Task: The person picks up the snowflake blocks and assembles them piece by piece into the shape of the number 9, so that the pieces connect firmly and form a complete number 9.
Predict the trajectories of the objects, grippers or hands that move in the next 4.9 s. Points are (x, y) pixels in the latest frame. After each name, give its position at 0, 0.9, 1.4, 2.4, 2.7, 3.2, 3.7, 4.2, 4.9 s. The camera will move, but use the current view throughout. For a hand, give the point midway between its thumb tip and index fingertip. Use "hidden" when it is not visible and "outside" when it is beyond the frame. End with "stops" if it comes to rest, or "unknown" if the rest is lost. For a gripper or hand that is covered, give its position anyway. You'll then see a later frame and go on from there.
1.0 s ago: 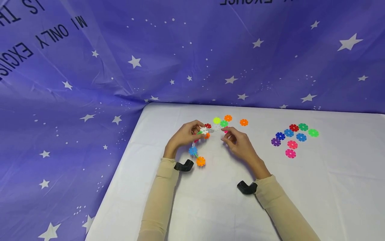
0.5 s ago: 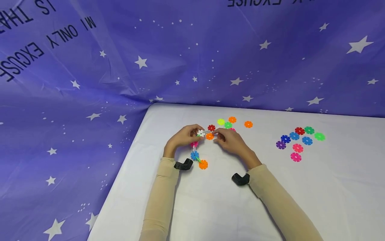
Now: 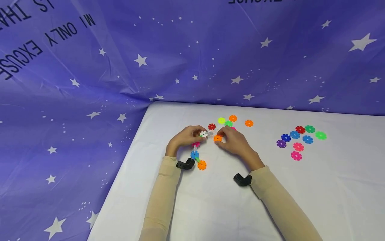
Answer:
multicolored snowflake block chain: (197, 147) (201, 147) (201, 147) (204, 147) (205, 147) (206, 148) (198, 148) (195, 151) (196, 150)
orange snowflake block: (217, 139) (223, 135) (224, 136) (225, 136) (226, 136) (226, 136) (211, 132) (206, 133) (208, 134)
left hand: (205, 136) (213, 137) (213, 136) (218, 136) (218, 135) (219, 136) (206, 133) stops
right hand: (216, 139) (222, 135) (223, 135) (225, 134) (226, 134) (225, 134) (219, 133) (211, 127) (213, 131)

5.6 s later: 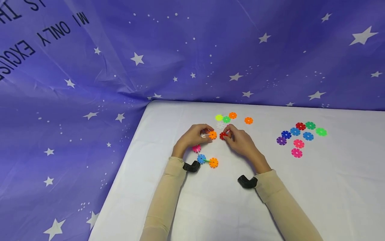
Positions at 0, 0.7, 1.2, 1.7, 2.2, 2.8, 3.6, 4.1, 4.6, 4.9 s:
multicolored snowflake block chain: (197, 149) (202, 149) (203, 149) (205, 150) (203, 151) stops
pink snowflake block: (229, 127) (229, 127) (229, 127) (229, 127) (229, 127) (231, 130) (228, 134) stops
right hand: (224, 135) (223, 135) (224, 135) (226, 136) (234, 128) (232, 131) (229, 131) (228, 132) (227, 133) (226, 134)

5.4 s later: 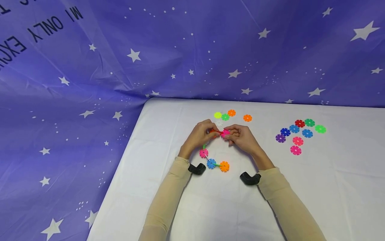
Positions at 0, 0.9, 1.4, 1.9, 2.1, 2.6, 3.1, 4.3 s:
orange snowflake block: (213, 131) (203, 133) (205, 133) (205, 133) (205, 132) (206, 133) (205, 132) (209, 133)
red snowflake block: (220, 133) (209, 132) (210, 133) (210, 133) (210, 132) (211, 132) (210, 131) (213, 132)
pink snowflake block: (226, 134) (215, 133) (215, 133) (215, 132) (215, 132) (217, 131) stops
white snowflake block: (219, 123) (219, 123) (219, 124) (222, 129) (224, 135) stops
right hand: (224, 133) (221, 123) (219, 126) (224, 129) (226, 133) stops

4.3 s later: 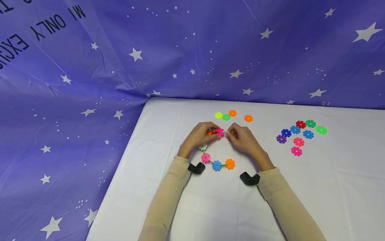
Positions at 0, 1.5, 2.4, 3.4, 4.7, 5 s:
orange snowflake block: (248, 118) (248, 118) (243, 125) (230, 136) stops
right hand: (227, 134) (236, 127) (242, 125) (232, 132) stops

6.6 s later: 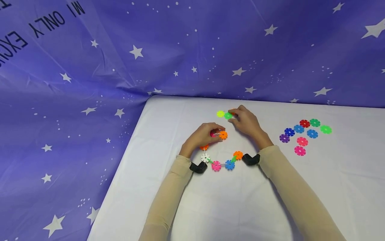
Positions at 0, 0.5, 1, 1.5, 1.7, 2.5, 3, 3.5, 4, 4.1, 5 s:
orange snowflake block: (223, 135) (222, 132) (222, 132) (223, 132) (223, 131) (225, 131) (218, 132) (211, 129) (211, 130) (211, 130) (215, 130)
green snowflake block: (228, 116) (233, 122) (230, 134) (231, 133) (230, 133) (230, 133) (225, 133) (218, 130) (217, 130) (218, 130) (222, 130)
yellow snowflake block: (220, 114) (220, 114) (220, 114) (220, 114) (220, 114) (220, 114) (220, 114) (220, 114) (222, 115) (223, 116) (234, 127)
left hand: (223, 135) (222, 133) (222, 133) (222, 133) (222, 133) (224, 132) (219, 132) (213, 132) (213, 132) (213, 132) (219, 132)
right hand: (229, 116) (235, 122) (232, 134) (233, 134) (231, 135) (231, 137) (233, 128) (223, 115) (221, 116) (222, 117) (234, 126)

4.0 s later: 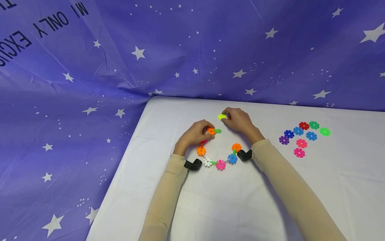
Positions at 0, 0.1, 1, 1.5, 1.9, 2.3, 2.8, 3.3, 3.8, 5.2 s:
yellow snowflake block: (222, 116) (223, 117) (235, 128) (230, 132) (229, 132) (229, 133) stops
orange snowflake block: (235, 113) (235, 113) (235, 113) (235, 113) (235, 113) (235, 113) (235, 113) (235, 113) (237, 116) (232, 135)
left hand: (213, 133) (213, 133) (220, 133) (221, 132) (222, 132) (222, 132) (220, 132) (224, 133) stops
right hand: (222, 117) (223, 118) (235, 127) (231, 131) (230, 132) (228, 133) (232, 128) (236, 113) (237, 116) (235, 136)

